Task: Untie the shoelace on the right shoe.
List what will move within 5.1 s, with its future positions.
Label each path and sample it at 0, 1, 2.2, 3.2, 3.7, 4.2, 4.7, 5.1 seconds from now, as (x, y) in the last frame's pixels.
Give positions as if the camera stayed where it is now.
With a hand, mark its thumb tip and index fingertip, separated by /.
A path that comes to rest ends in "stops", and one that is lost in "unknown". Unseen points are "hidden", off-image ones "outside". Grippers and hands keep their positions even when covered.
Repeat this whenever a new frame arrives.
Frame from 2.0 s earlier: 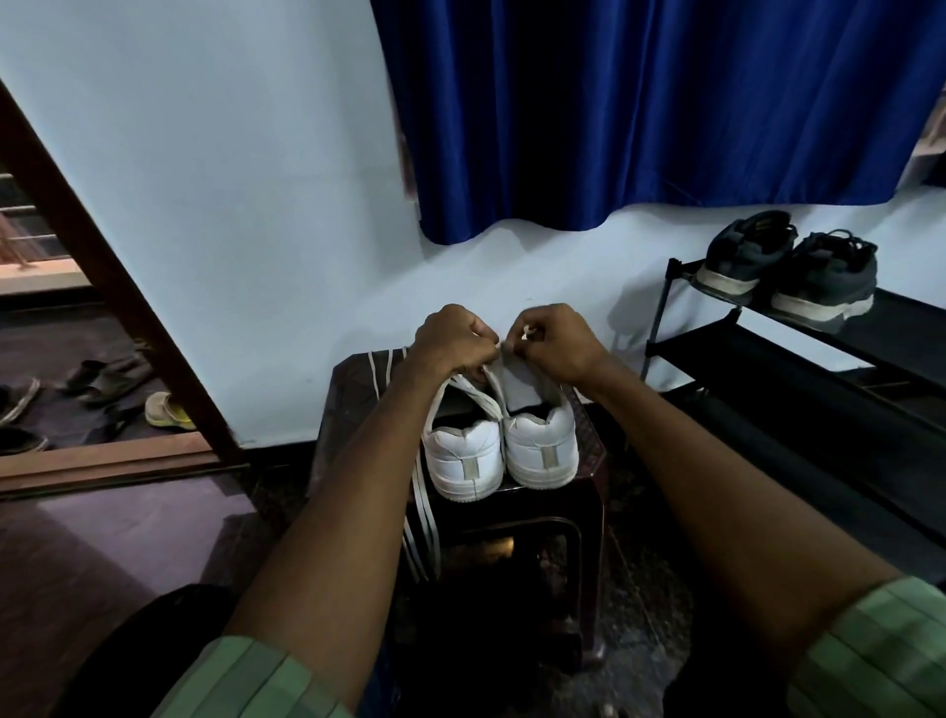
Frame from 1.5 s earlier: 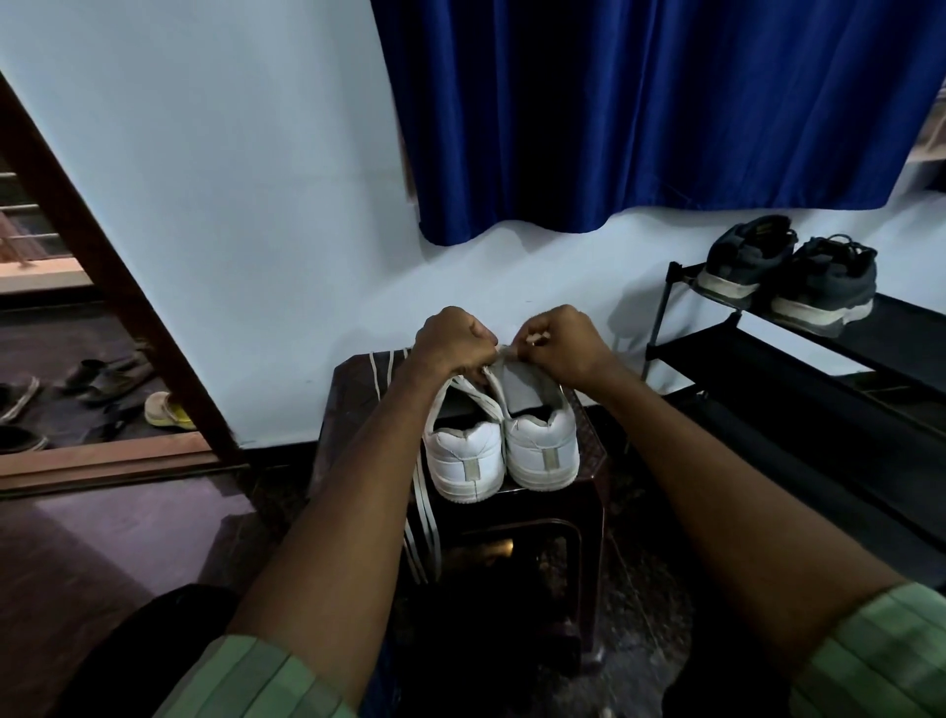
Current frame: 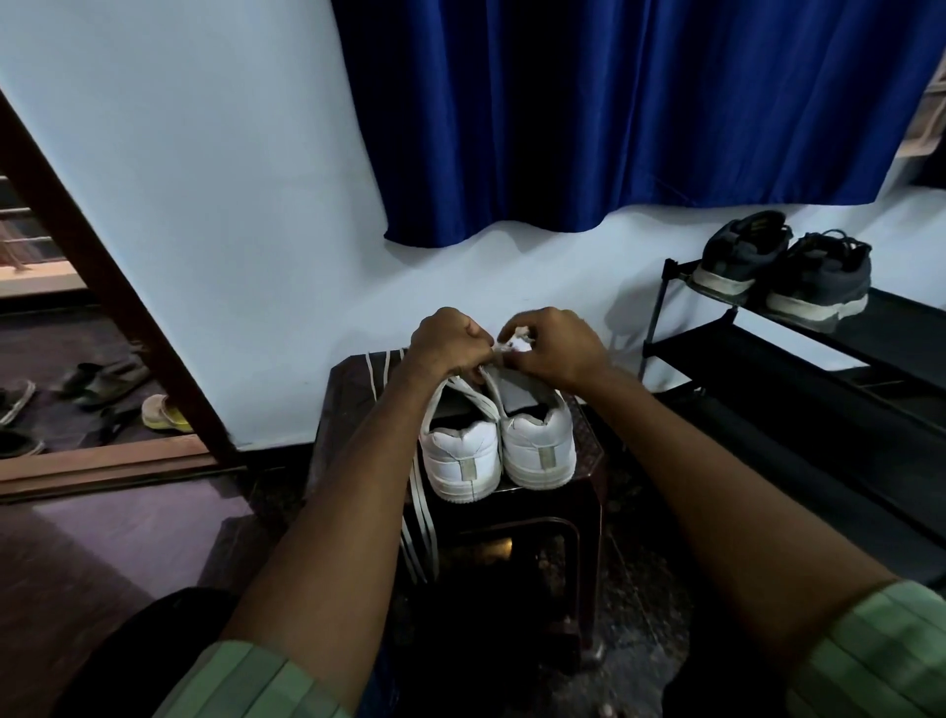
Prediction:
white shoelace: (501, 348) (515, 348) (495, 348) (520, 342) stops
left hand: (487, 355)/(490, 353) (507, 357)/(503, 346) (475, 356)/(466, 355) (482, 355)/(471, 358) (477, 354)/(471, 357) (475, 353)/(468, 355) (474, 356)/(461, 355) (498, 353)/(513, 348)
right hand: (500, 358)/(506, 344) (513, 350)/(518, 342) (499, 348)/(511, 352) (518, 295)/(526, 304) (514, 304)/(525, 319) (530, 292)/(534, 311) (535, 280)/(531, 309) (541, 335)/(548, 345)

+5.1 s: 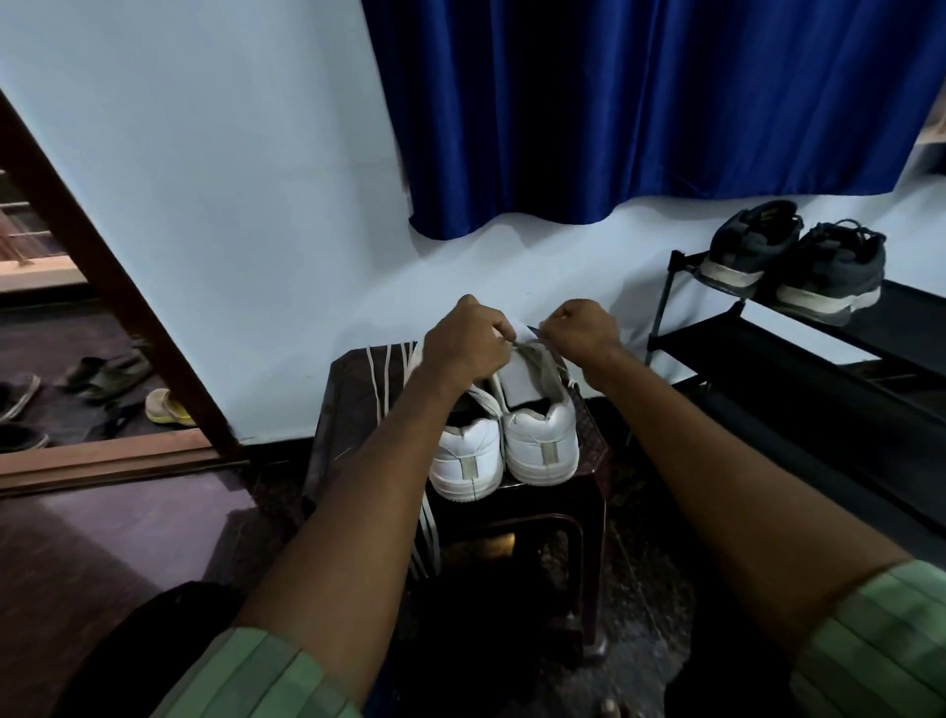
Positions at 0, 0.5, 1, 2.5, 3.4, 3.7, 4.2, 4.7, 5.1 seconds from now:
white shoelace: (526, 340) (517, 344) (507, 333) (506, 338) (511, 331) (513, 335) (516, 333) (509, 338) (509, 343)
left hand: (500, 347)/(515, 342) (516, 347)/(514, 345) (502, 315)/(510, 329) (499, 313)/(498, 329) (508, 328)/(497, 327) (502, 323)/(497, 322) (508, 339)/(488, 345) (505, 317)/(479, 316) (468, 326)/(469, 329)
right hand: (545, 328)/(551, 338) (518, 341)/(521, 337) (521, 349)/(513, 347) (523, 346)/(517, 341) (534, 345)/(519, 339) (534, 346)/(520, 341) (522, 342)/(523, 334) (529, 340)/(519, 341) (526, 347)/(527, 345)

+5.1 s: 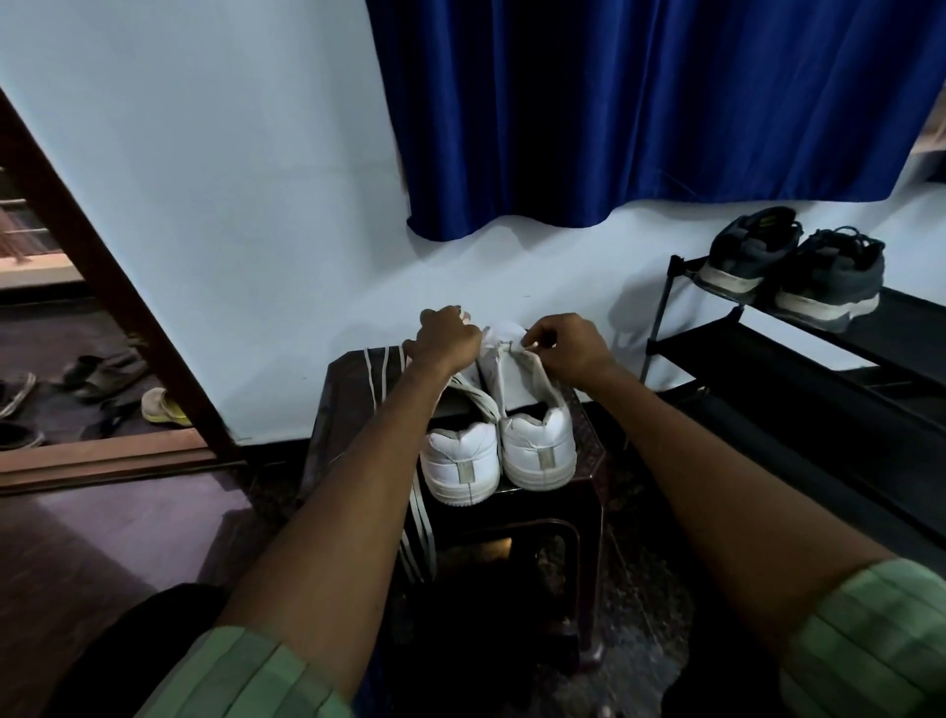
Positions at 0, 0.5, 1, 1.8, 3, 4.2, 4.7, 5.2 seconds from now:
white shoelace: (507, 346) (534, 337) (521, 343) (513, 344) (527, 336) (568, 334) (571, 306) (571, 318)
left hand: (466, 330)/(468, 332) (518, 344)/(482, 316) (504, 347)/(487, 325) (500, 345)/(483, 325) (499, 348)/(483, 327) (571, 366)/(561, 353) (522, 287)/(527, 296) (566, 341)/(556, 350)
right hand: (525, 351)/(525, 349) (550, 334)/(540, 325) (566, 303)/(567, 304) (527, 343)/(553, 355) (547, 288)/(554, 305) (565, 233)/(590, 267) (537, 273)/(546, 312) (614, 241)/(589, 270)

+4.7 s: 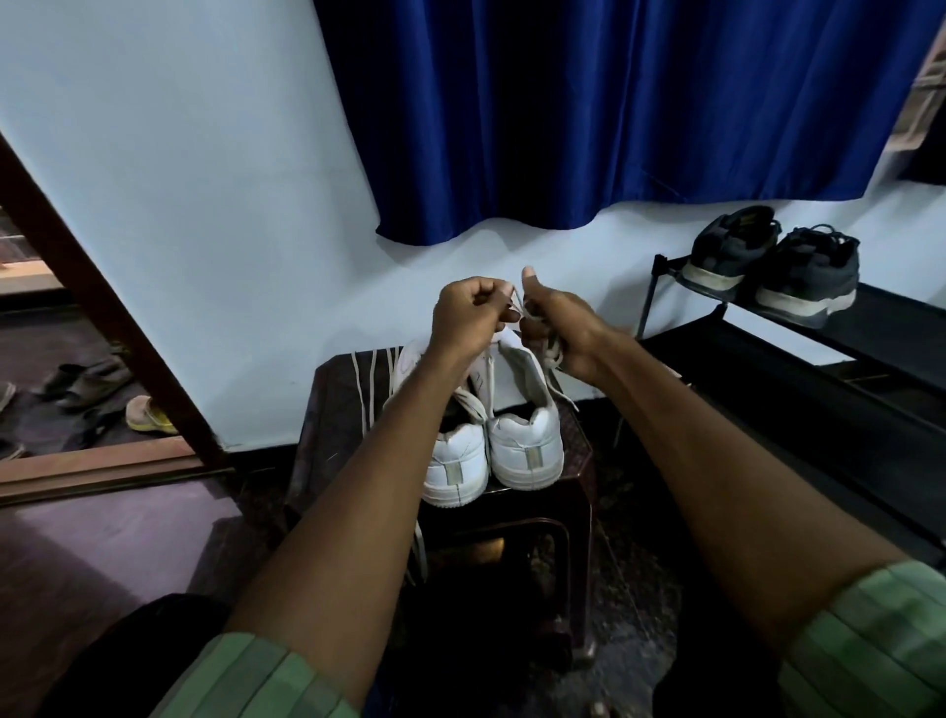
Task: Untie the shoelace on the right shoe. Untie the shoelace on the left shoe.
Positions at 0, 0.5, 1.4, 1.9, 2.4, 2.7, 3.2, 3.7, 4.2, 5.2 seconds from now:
white shoelace: (519, 308) (555, 317) (489, 334) (505, 342) (480, 348) (501, 375) stops
white shoelace: (467, 401) (467, 401) (467, 401) (467, 401) (467, 401) (467, 401) (388, 386) (392, 375) (403, 367) (406, 371)
left hand: (508, 288)/(513, 297) (552, 341)/(542, 350) (462, 338)/(485, 333) (465, 334)/(487, 332) (446, 326)/(469, 326) (420, 343)/(445, 340) (371, 392)/(374, 385) (377, 331)/(396, 357) (398, 338)/(402, 322) (396, 343)/(396, 349)
right hand: (522, 274)/(532, 312) (597, 241)/(573, 270) (501, 331)/(503, 344) (539, 301)/(516, 322) (510, 341)/(506, 338) (491, 330)/(497, 322) (412, 401)/(429, 399) (416, 349)/(427, 351) (431, 347)/(425, 353) (459, 305)/(438, 329)

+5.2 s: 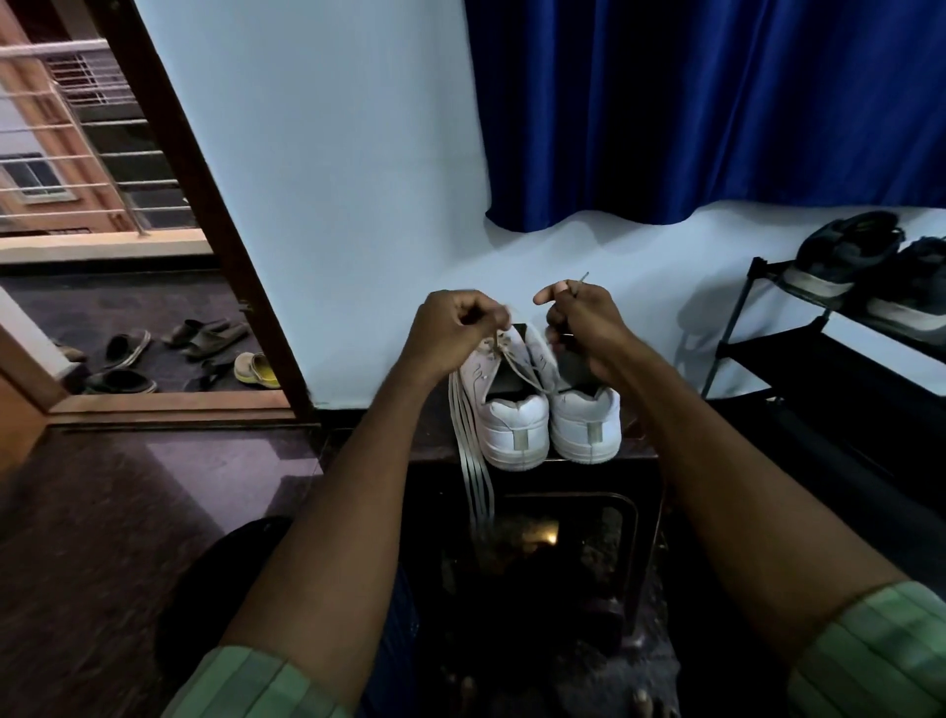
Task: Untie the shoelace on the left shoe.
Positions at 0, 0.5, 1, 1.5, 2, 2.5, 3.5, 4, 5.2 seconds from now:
white shoelace: (508, 340) (513, 355) (513, 351) (502, 347) (488, 343) (510, 340) (499, 350) (498, 348) (529, 318)
left hand: (504, 314)/(503, 320) (493, 342)/(468, 372) (497, 374)/(476, 387) (510, 359)/(505, 347) (462, 331)/(469, 341) (435, 334)/(445, 333) (494, 358)/(499, 354) (482, 349)/(486, 368) (512, 332)/(498, 338)
right hand: (561, 287)/(539, 307) (534, 294)/(568, 313) (546, 322)/(574, 297) (511, 334)/(525, 336) (527, 370)/(514, 369) (561, 290)/(553, 292) (511, 359)/(515, 354) (509, 368)/(520, 370) (557, 276)/(573, 283)

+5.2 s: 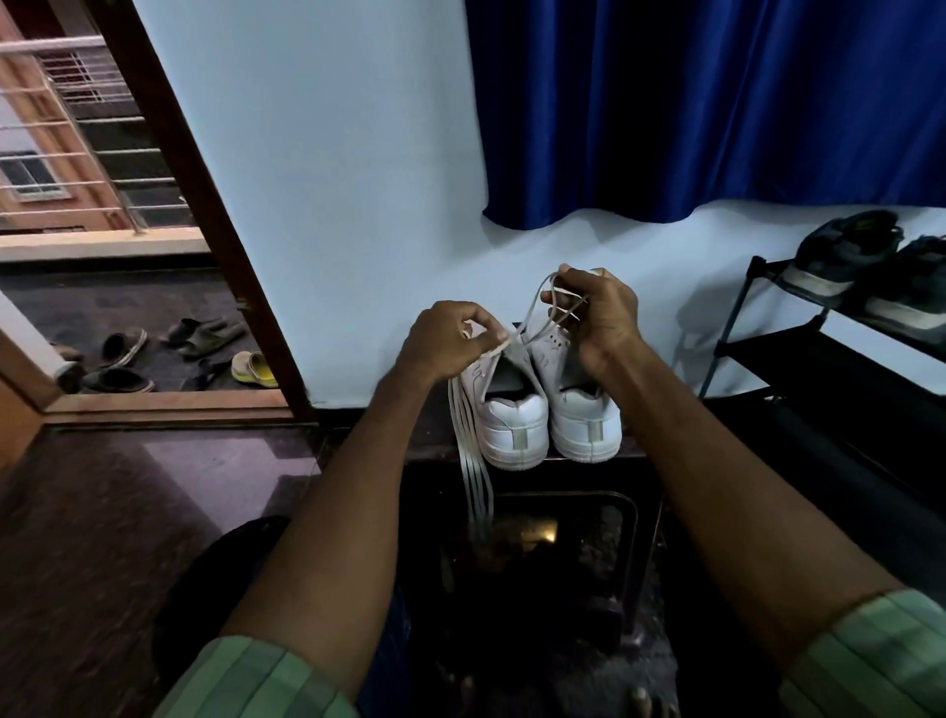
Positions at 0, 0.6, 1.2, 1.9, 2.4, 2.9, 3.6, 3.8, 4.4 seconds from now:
white shoelace: (529, 317) (499, 350) (501, 350) (508, 347) (516, 341) (499, 331) (483, 329) (494, 341) (500, 317)
left hand: (512, 331)/(498, 337) (415, 316)/(434, 333) (500, 370)/(499, 350) (502, 362)/(509, 345) (509, 341)/(515, 342) (497, 294)/(501, 321) (458, 282)/(465, 290) (507, 321)/(481, 307) (475, 295)/(485, 301)
right hand: (557, 274)/(573, 281) (577, 280)/(598, 274) (504, 370)/(507, 352) (534, 355)/(530, 365) (530, 354)/(530, 364) (532, 353)/(545, 363) (510, 345)/(543, 366) stops

